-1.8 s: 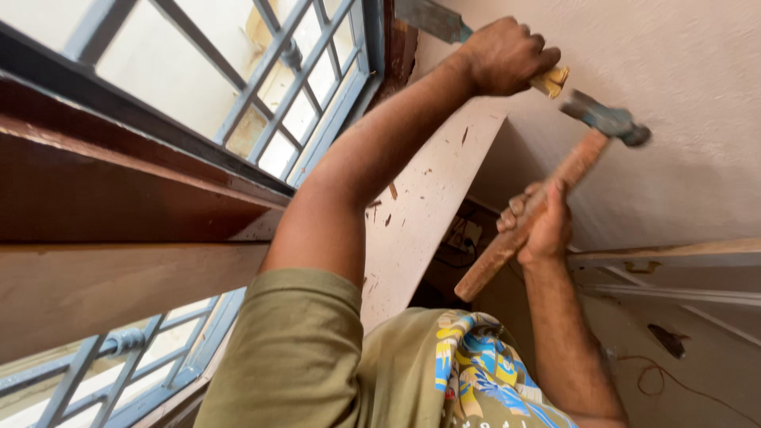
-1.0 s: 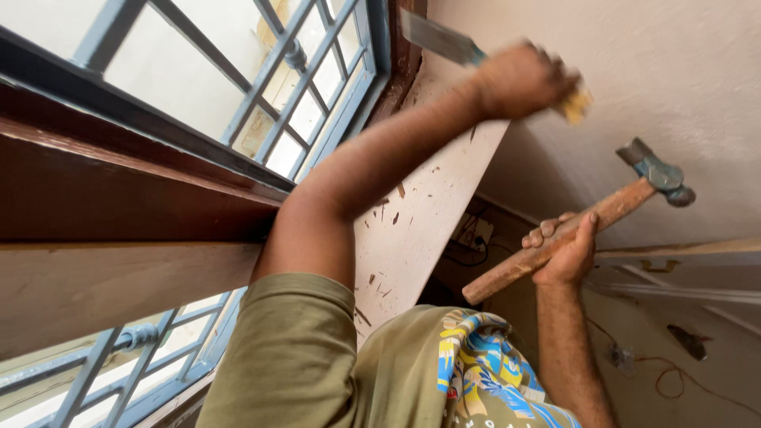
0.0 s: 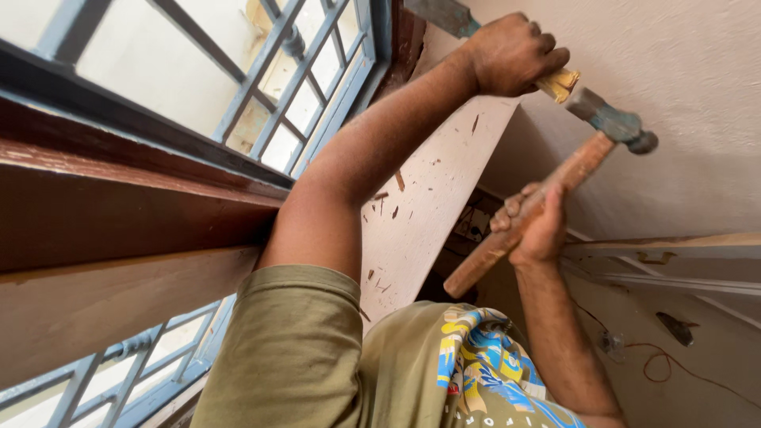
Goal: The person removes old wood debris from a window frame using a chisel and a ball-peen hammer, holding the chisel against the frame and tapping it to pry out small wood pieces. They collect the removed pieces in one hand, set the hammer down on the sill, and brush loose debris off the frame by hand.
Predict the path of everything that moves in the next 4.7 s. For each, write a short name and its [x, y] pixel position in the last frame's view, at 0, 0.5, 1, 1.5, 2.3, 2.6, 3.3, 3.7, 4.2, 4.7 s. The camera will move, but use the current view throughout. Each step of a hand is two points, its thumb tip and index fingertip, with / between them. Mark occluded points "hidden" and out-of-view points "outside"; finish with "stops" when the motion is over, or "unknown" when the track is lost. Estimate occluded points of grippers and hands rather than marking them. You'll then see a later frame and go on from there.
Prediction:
wood-handled chisel: [487, 40] [490, 39] [487, 50] [496, 44] [493, 48] [480, 53] [475, 78] [488, 34] [486, 26] [496, 55]
ball-peen hammer: [545, 200] [574, 202] [592, 227] [612, 228] [574, 212] [572, 207] [549, 203] [575, 223] [548, 182] [572, 236]
left hand: [549, 81]/[553, 54] [564, 73]/[556, 58] [547, 89]/[549, 69] [564, 81]/[560, 64] [553, 89]/[552, 65] [541, 91]/[539, 72] [536, 101]/[533, 89] [557, 70]/[551, 52] [552, 57]/[551, 44] [563, 81]/[551, 74]
right hand: [563, 189]/[531, 193] [602, 186]/[565, 192] [626, 222]/[582, 218] [642, 229]/[594, 223] [597, 200]/[560, 197] [598, 201]/[559, 192] [556, 194]/[533, 197] [597, 214]/[562, 210] [567, 166]/[536, 172] [588, 223]/[563, 225]

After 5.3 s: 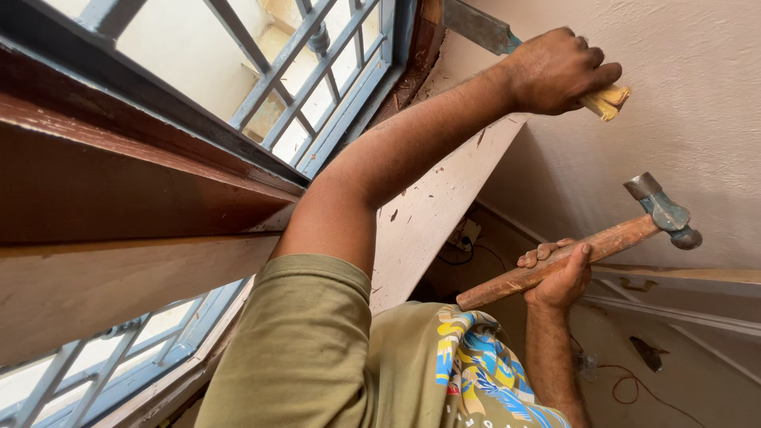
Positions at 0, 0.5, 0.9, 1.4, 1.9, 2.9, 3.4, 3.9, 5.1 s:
wood-handled chisel: [531, 57] [503, 62] [526, 69] [510, 73] [502, 70] [480, 101] [408, 276] [390, 297] [427, 311]
ball-peen hammer: [573, 253] [559, 207] [633, 245] [566, 234] [567, 242] [544, 227] [461, 263] [445, 226] [441, 239]
left hand: [598, 96]/[598, 73] [565, 107]/[568, 89] [595, 109]/[586, 95] [563, 121]/[558, 103] [555, 114]/[551, 98] [558, 112]/[541, 101] [466, 280]/[449, 251] [432, 295]/[412, 286] [471, 330]/[461, 306]
right hand: [588, 244]/[561, 243] [568, 201]/[545, 205] [663, 244]/[619, 237] [596, 231]/[561, 218] [592, 235]/[553, 226] [548, 209]/[530, 214] [428, 247]/[418, 243] [413, 78]/[411, 61] [424, 247]/[427, 226]

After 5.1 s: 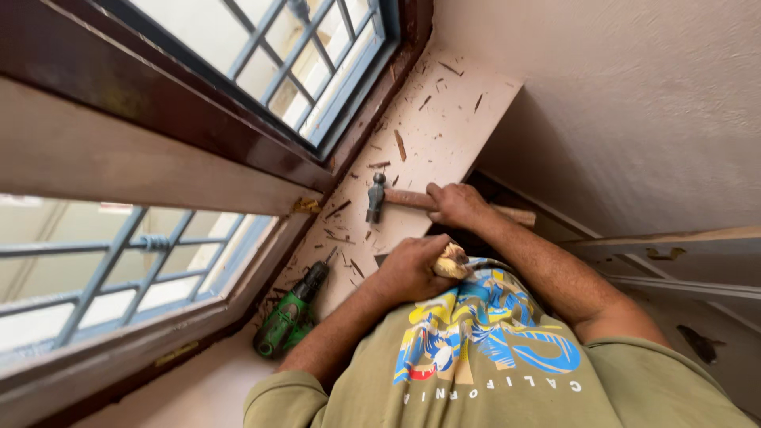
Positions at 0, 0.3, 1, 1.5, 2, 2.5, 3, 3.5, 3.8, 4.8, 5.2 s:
wood-handled chisel: [422, 262] [414, 253] [381, 271] [371, 273] [365, 263] [369, 261] [373, 254] [363, 262] [361, 263] [362, 275] [368, 271]
long wood sliver: [400, 145] [400, 145] [400, 145] [415, 56] [435, 53] [418, 44] [409, 85] [401, 124] [413, 142] [382, 108] [395, 74]
left hand: [464, 279]/[453, 256] [449, 271]/[441, 246] [433, 280]/[419, 258] [405, 283]/[394, 263] [394, 271]/[384, 254] [399, 266]/[389, 251] [402, 260]/[391, 246] [393, 261]/[381, 248] [395, 260]/[378, 253] [400, 275]/[382, 269] [401, 274]/[384, 266]
right hand: [432, 217]/[435, 197] [441, 245]/[415, 219] [422, 154]/[415, 148] [429, 56]/[427, 58] [442, 55]/[443, 56] [421, 48]/[422, 43] [424, 53]/[424, 49] [412, 127]/[411, 128] [431, 148]/[427, 147] [394, 106]/[390, 111] [391, 95]/[389, 105]

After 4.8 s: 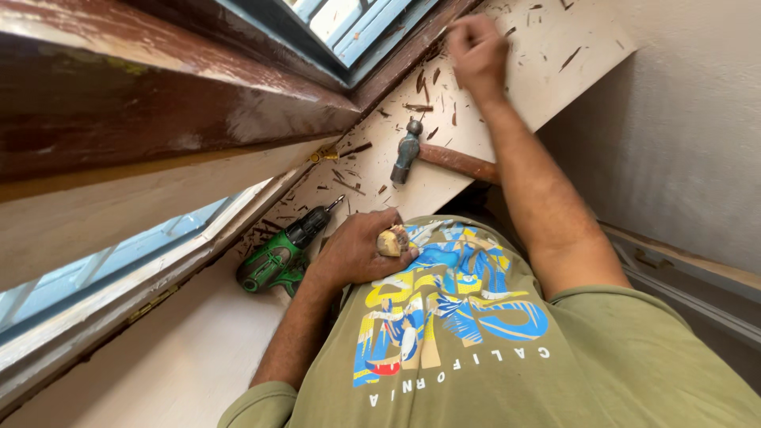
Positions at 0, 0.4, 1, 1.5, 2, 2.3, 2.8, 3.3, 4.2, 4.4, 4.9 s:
wood-handled chisel: [371, 244] [378, 240] [379, 234] [373, 232] [374, 231] [376, 231] [371, 231] [368, 227] [449, 197] [527, 132] [589, 8]
ball-peen hammer: [464, 164] [464, 164] [464, 164] [464, 164] [464, 164] [464, 164] [464, 164] [464, 164] [482, 178] [527, 194] [556, 272]
long wood sliver: [448, 29] outside [359, 76] outside outside outside outside outside hidden hidden hidden
left hand: [414, 256]/[394, 242] [415, 254]/[397, 237] [415, 250]/[397, 234] [411, 248]/[393, 232] [407, 248]/[389, 233] [407, 247]/[391, 233] [405, 249]/[390, 233] [404, 245]/[386, 231] [495, 221]/[506, 199] [571, 173]/[600, 146] [639, 81]/[644, 56]
right hand: [457, 20]/[449, 26] [461, 3]/[452, 18] [370, 76]/[368, 75] outside outside outside outside outside [453, 187]/[464, 165] [502, 209]/[524, 182] [528, 266]/[530, 275]

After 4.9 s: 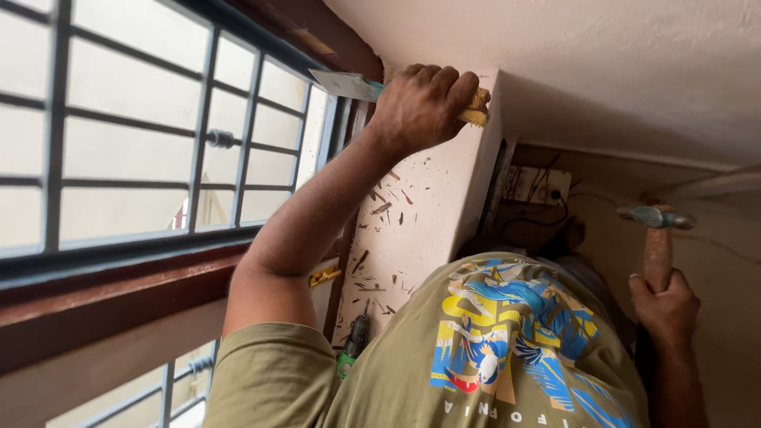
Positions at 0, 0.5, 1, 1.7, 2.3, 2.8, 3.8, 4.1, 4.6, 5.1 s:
wood-handled chisel: [398, 96] [423, 126] [406, 111] [411, 72] [429, 70] [425, 65] [437, 58] [434, 67] [422, 54] [441, 45]
ball-peen hammer: [658, 264] [613, 280] [614, 278] [619, 271] [631, 239] [623, 237] [579, 198] [522, 179] [524, 183] [581, 210]
left hand: [479, 97]/[463, 85] [488, 146]/[508, 139] [461, 136]/[466, 130] [474, 84]/[477, 77] [496, 80]/[495, 71] [486, 74]/[488, 65] [491, 68]/[497, 58] [489, 75]/[489, 66] [490, 70]/[489, 55] [507, 56]/[509, 45]
right hand: [633, 274]/[650, 282] [592, 290]/[611, 299] [593, 285]/[614, 296] [598, 277]/[621, 286] [615, 245]/[635, 252] [608, 246]/[624, 250] [564, 191]/[575, 188] [508, 176]/[519, 176] [511, 174]/[519, 174] [588, 183]/[588, 189]

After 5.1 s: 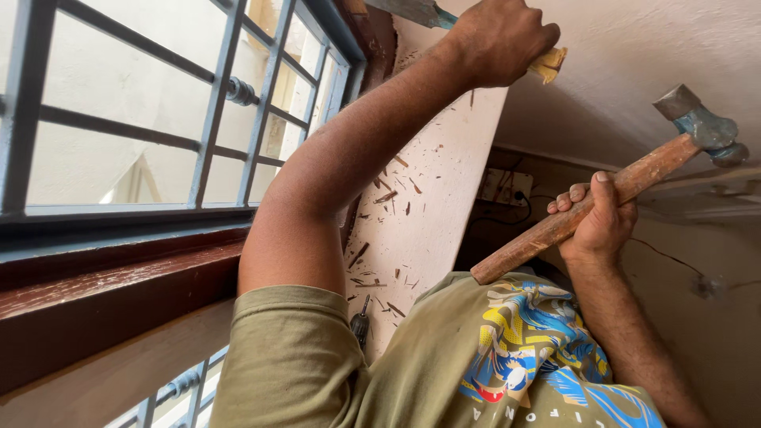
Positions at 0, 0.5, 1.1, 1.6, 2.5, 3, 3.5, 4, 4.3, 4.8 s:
wood-handled chisel: [464, 27] [454, 46] [467, 27] [461, 26] [468, 27] [471, 28] [474, 19] [495, 11] [472, 22] [508, 158]
ball-peen hammer: [603, 200] [615, 197] [586, 201] [527, 186] [555, 165] [613, 196] [625, 189] [535, 165] [608, 173] [641, 175]
left hand: [530, 46]/[534, 35] [495, 77]/[499, 67] [516, 43]/[527, 34] [506, 47]/[515, 38] unknown
right hand: [600, 175]/[598, 182] [623, 172]/[613, 179] [608, 174]/[592, 182] [521, 166]/[518, 172] [540, 150]/[545, 151] [612, 169]/[609, 175] [625, 166]/[624, 171] [528, 153]/[533, 155] [607, 147]/[603, 150] [614, 182]/[631, 163]

